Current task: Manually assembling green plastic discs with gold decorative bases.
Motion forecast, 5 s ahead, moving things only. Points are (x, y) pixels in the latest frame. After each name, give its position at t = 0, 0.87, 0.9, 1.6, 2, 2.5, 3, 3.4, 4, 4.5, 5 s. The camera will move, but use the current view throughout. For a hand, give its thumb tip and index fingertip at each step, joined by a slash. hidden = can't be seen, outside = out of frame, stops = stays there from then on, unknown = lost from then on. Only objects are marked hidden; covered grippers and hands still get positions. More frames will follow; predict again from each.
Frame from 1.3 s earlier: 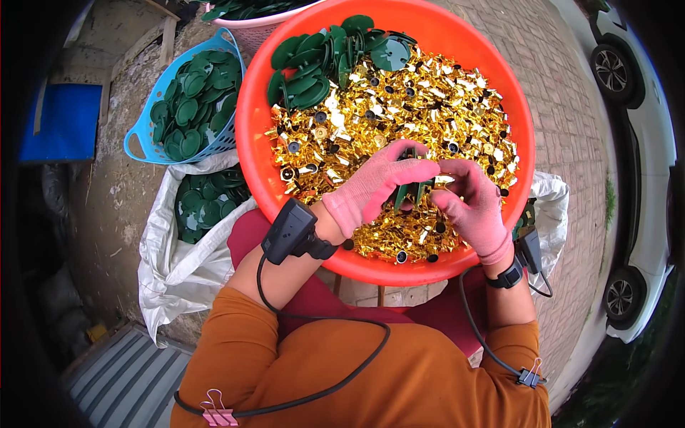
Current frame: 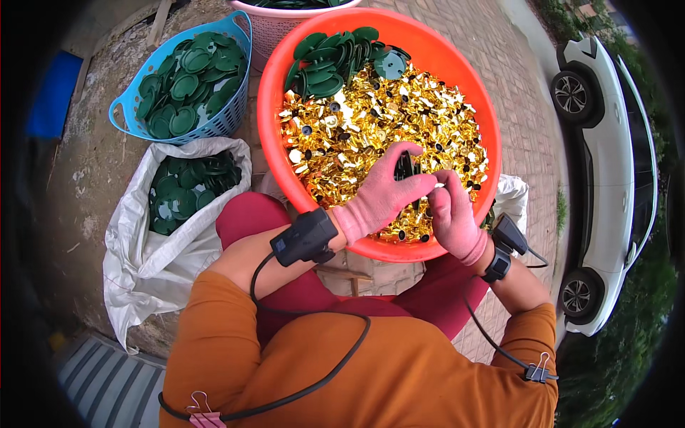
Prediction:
stack of green plastic discs: (404, 169) (385, 186) (385, 185) (404, 189) (401, 164) (406, 199) (399, 196) (394, 195) (410, 171) (388, 193) (396, 173)
green plastic disc: (415, 171) (403, 183) (403, 181) (444, 188) hidden hidden hidden hidden hidden hidden hidden
green plastic disc: hidden hidden hidden hidden hidden (422, 194) (417, 193) (413, 191) (419, 169) (404, 186) (498, 202)
gold decorative base: (438, 185) (418, 180) (417, 177) (452, 196) hidden hidden hidden hidden hidden hidden hidden
gold decorative base: hidden hidden hidden hidden hidden (435, 196) (435, 186) (435, 187) (424, 185) (415, 183) (504, 201)
left hand: (432, 181)/(428, 153) (406, 149)/(413, 163) (407, 145)/(414, 163) (431, 166)/(426, 155) (393, 117)/(430, 131) (428, 172)/(440, 180) (423, 163)/(434, 175) (420, 160)/(437, 179) (431, 183)/(430, 162) (411, 156)/(423, 184) (418, 135)/(417, 138)
right hand: (426, 196)/(427, 185) (423, 186)/(420, 170) (426, 196)/(429, 164) (457, 186)/(450, 191) (450, 209)/(458, 189) (437, 207)/(433, 185) (436, 193)/(433, 176) (441, 195)/(431, 176) (437, 185)/(423, 197) (417, 190)/(414, 168) (509, 200)/(505, 197)

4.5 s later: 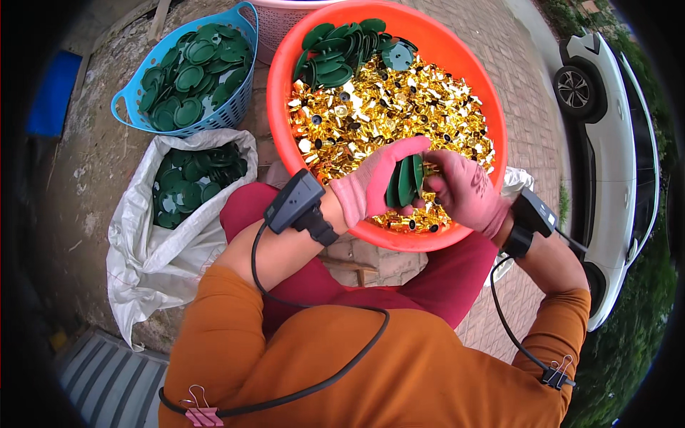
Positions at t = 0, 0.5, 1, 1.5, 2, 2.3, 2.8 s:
stack of green plastic discs: (402, 182) (409, 162) (400, 165) (404, 167) (407, 170) (409, 174) (422, 158)
green plastic disc: (418, 175) (507, 194) hidden hidden hidden hidden hidden
gold decorative base: (429, 172) (512, 193) hidden hidden hidden hidden hidden
gold decorative base: hidden hidden hidden (452, 181) (450, 180) (437, 172) hidden
left hand: (425, 146)/(437, 173) (433, 125)/(430, 128) (426, 136)/(423, 139) (432, 136)/(427, 137) (435, 138)/(429, 138) (431, 144)/(439, 153) (436, 162)/(427, 137)
right hand: (431, 179)/(428, 157) (517, 192)/(513, 189) (432, 179)/(435, 163) (444, 191)/(447, 175) (448, 190)/(448, 171) (436, 178)/(438, 156) (426, 168)/(421, 161)

